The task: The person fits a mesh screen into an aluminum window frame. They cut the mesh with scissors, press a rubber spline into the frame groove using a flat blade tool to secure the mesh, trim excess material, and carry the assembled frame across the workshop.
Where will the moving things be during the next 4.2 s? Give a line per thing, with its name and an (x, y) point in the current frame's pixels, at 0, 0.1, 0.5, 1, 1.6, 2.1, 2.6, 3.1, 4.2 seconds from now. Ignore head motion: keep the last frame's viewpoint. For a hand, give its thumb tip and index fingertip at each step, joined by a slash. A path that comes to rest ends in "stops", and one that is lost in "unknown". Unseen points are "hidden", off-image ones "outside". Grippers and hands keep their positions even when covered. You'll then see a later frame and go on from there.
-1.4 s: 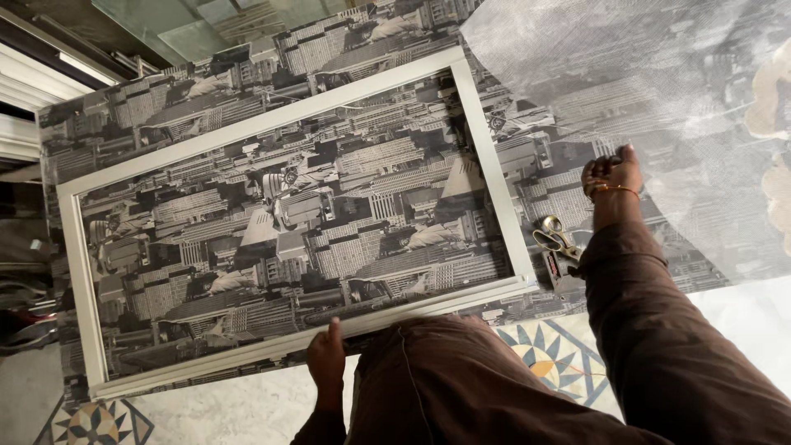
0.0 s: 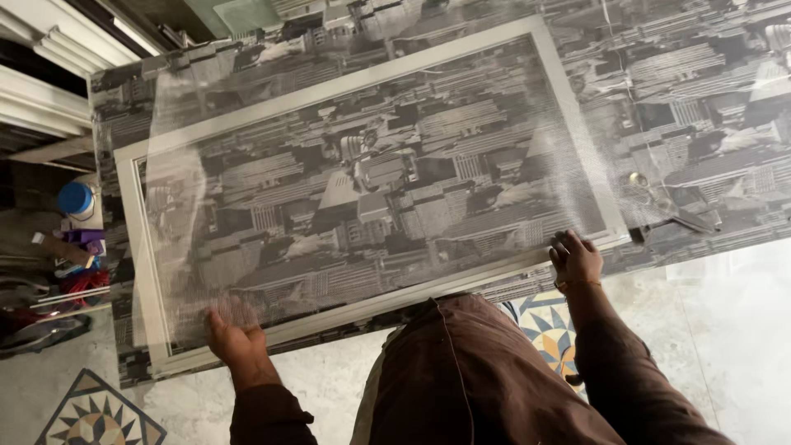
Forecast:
translucent gray mesh screen sheet: (365, 179) (356, 191) (358, 179) (335, 186) (327, 177) (313, 168) (264, 181) (270, 190) (305, 180)
left hand: (208, 307)/(211, 296) (205, 319)/(209, 312) (204, 314)/(193, 315) (165, 330)/(160, 330) (169, 340)/(140, 334) (144, 368)/(143, 336) (120, 339)/(82, 342) (425, 257)/(422, 237) (505, 216)/(509, 212)
right hand: (570, 229)/(568, 229) (555, 229)/(554, 231) (549, 234)/(547, 235) (533, 224)/(530, 228) (524, 235)/(525, 244) (520, 230)/(517, 239) (440, 234)/(437, 239) (526, 221)/(523, 222) (519, 215)/(521, 208)

